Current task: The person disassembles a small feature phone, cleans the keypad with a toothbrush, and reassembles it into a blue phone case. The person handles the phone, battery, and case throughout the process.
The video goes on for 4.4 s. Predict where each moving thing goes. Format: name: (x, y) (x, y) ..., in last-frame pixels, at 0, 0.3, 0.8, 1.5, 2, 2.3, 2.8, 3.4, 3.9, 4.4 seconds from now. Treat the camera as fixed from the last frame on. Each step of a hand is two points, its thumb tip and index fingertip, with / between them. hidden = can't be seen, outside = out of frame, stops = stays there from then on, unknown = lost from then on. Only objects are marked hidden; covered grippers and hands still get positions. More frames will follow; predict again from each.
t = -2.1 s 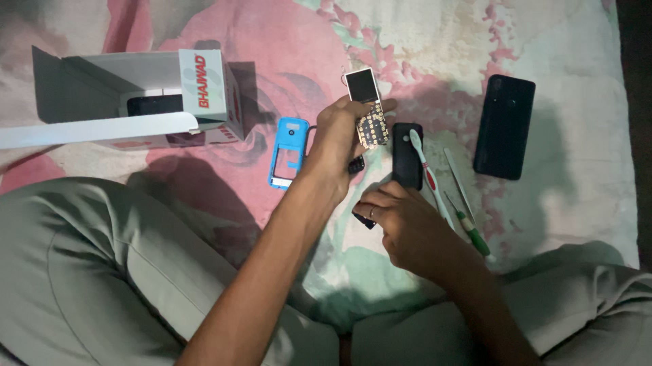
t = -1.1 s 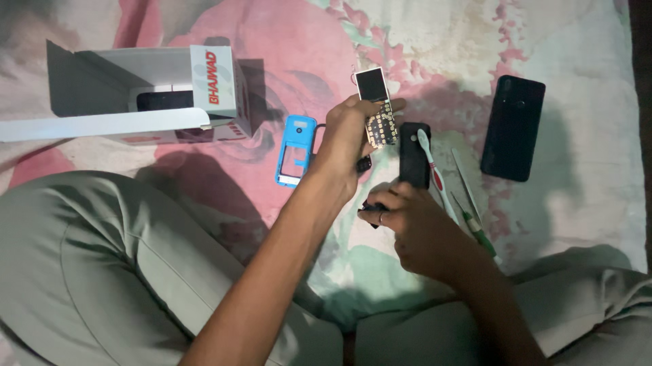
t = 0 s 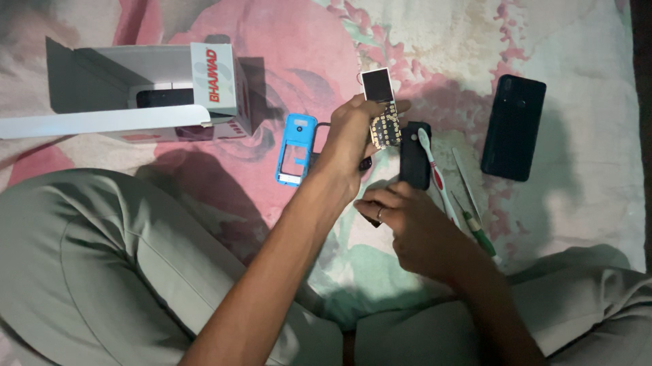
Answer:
left hand: (381, 107)/(396, 102) (380, 103)/(401, 102) (371, 84)/(412, 98) (371, 86)/(412, 97) (372, 87)/(414, 98) (373, 86)/(416, 101) (372, 86)/(414, 99) stops
right hand: (400, 236)/(358, 208) (413, 246)/(381, 232) (420, 245)/(386, 232) (411, 246)/(388, 241) (407, 246)/(383, 235) (407, 245)/(380, 230) (409, 244)/(378, 230) (406, 230)/(367, 205) (416, 225)/(375, 208) (404, 235)/(361, 215)

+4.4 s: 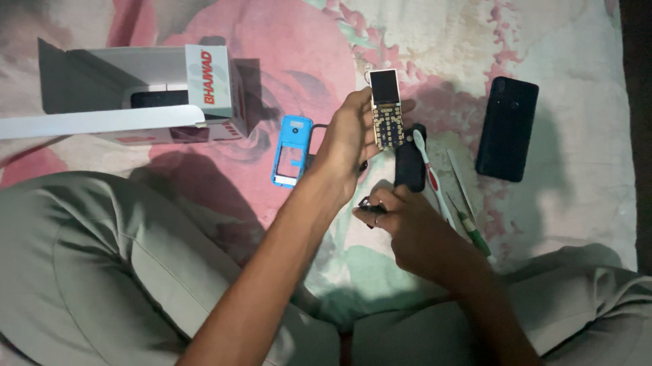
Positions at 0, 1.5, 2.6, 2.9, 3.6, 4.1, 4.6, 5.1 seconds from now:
phone circuit board with screen: (386, 109) (405, 104) (399, 98) (406, 87) (390, 101) (387, 105) (398, 124) (402, 125)
white and red toothbrush: (433, 181) (436, 179) (459, 145) (446, 150) (441, 150) (436, 165) (441, 164) (459, 156)
left hand: (366, 89)/(405, 99) (387, 93)/(417, 94) (383, 82)/(403, 92) (388, 94)/(413, 82) (377, 105)/(395, 99) (377, 107)/(393, 102) (388, 118)/(395, 126) (389, 116)/(397, 131)
right hand: (400, 236)/(357, 217) (453, 204)/(457, 204) (473, 171)/(471, 152) (461, 173)/(460, 155) (463, 170)/(450, 155) (464, 181)/(452, 171) (465, 178)/(452, 161) (489, 173)/(472, 163)

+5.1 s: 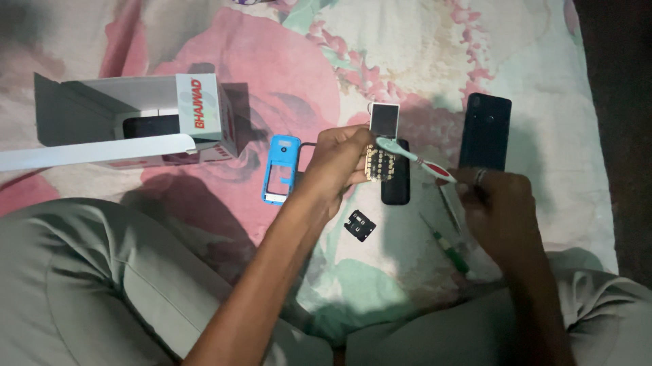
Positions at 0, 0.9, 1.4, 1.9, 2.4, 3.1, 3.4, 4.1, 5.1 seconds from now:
phone circuit board with screen: (382, 142) (383, 148) (385, 155) (386, 150) (394, 153) (386, 143) (387, 145) (389, 144) (394, 141)
white and red toothbrush: (436, 170) (446, 176) (425, 192) (420, 195) (421, 189) (418, 183) (424, 185) (424, 183) (426, 179)
left hand: (369, 134)/(378, 148) (372, 142)/(383, 151) (382, 141)/(372, 150) (376, 130)/(381, 144) (397, 141)/(403, 150) (396, 140)/(400, 143) (396, 142)/(401, 147) (398, 137)/(402, 145) (406, 136)/(408, 141)
right hand: (465, 185)/(450, 175) (474, 190)/(461, 191) (457, 205)/(446, 213) (436, 209)/(437, 219) (440, 201)/(443, 213) (446, 191)/(448, 169) (456, 178)/(462, 157) (437, 190)/(442, 166) (466, 163)/(480, 136)

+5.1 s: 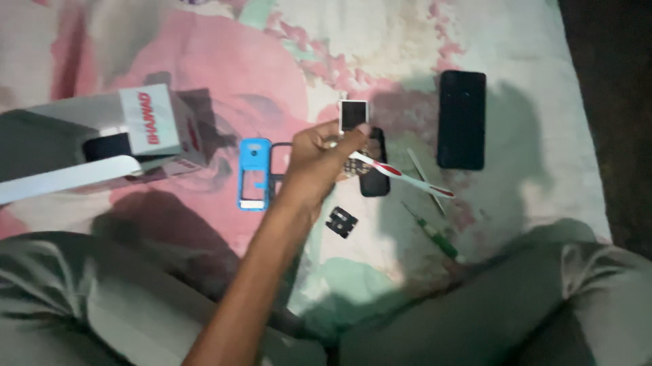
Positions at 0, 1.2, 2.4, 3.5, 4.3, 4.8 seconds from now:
phone circuit board with screen: (354, 135) (353, 126) (329, 128) (331, 137) (327, 136) (324, 136)
white and red toothbrush: (392, 172) (400, 166) (396, 167) (394, 159) (391, 161) (383, 163)
left hand: (366, 129)/(370, 133) (340, 122)/(358, 124) (331, 121)/(347, 124) (342, 125)/(360, 125) (329, 128)/(349, 123) (327, 127)/(351, 122)
right hand: (432, 150)/(444, 120) (415, 162)/(410, 163) (420, 167)/(410, 162) (409, 162)/(400, 165) (402, 163)/(394, 166) (398, 162)/(391, 165)

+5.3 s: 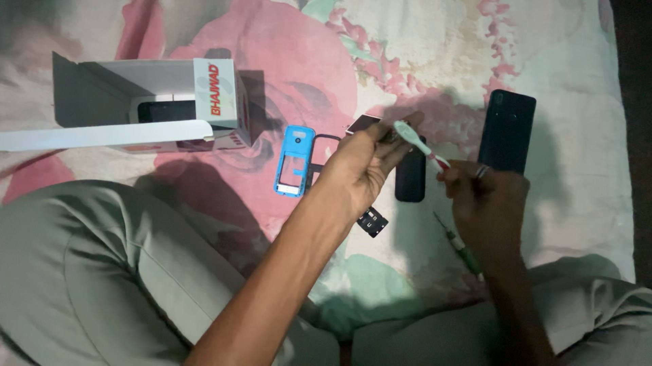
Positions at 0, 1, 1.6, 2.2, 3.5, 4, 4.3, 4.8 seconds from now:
phone circuit board with screen: (377, 131) (390, 129) (379, 136) (384, 138) (461, 154) (471, 159) stops
white and red toothbrush: (441, 162) (465, 151) (459, 160) (442, 184) (487, 215) stops
left hand: (383, 125)/(406, 123) (389, 122)/(393, 124) (365, 72)/(380, 122) (372, 65)/(388, 123) (453, 182)/(479, 146) (452, 190)/(489, 152) (459, 193)/(493, 154) (454, 192)/(486, 159)
right hand: (453, 169)/(444, 171) (474, 161)/(462, 168) (464, 166)/(450, 179) (460, 185)/(447, 184) (478, 185)/(474, 135) (480, 182)/(479, 142) (478, 182)/(478, 145) (475, 178)/(477, 145)

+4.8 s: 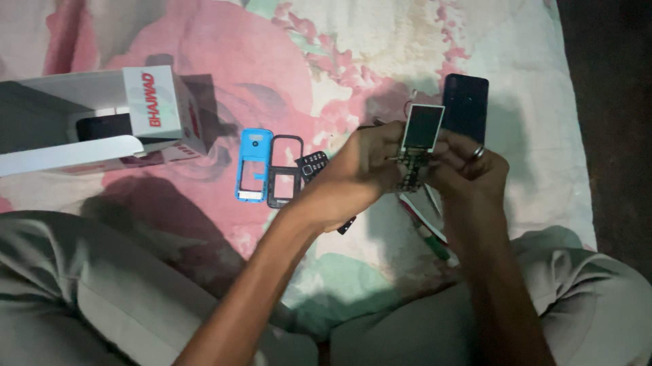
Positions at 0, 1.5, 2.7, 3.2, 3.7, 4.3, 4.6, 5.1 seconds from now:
phone circuit board with screen: (419, 149) (340, 127) (337, 125) (341, 125) (335, 126) (337, 133) (339, 135) (340, 164)
white and red toothbrush: (422, 218) (422, 218) (422, 218) (422, 218) (422, 218) (422, 218) (422, 218) (419, 204)
left hand: (403, 183)/(430, 147) (358, 99)/(347, 129) (322, 95)/(353, 105) (316, 93)/(356, 106) (313, 94)/(351, 104) (336, 120)/(349, 120) (349, 155)/(339, 137) (332, 194)/(341, 144)
right hand: (425, 167)/(424, 134) (425, 191)/(434, 188) (342, 214)/(340, 206) (334, 211)/(338, 206) (341, 217)/(344, 215) (355, 209)/(354, 208) (412, 192)/(426, 185) (427, 201)/(435, 193)

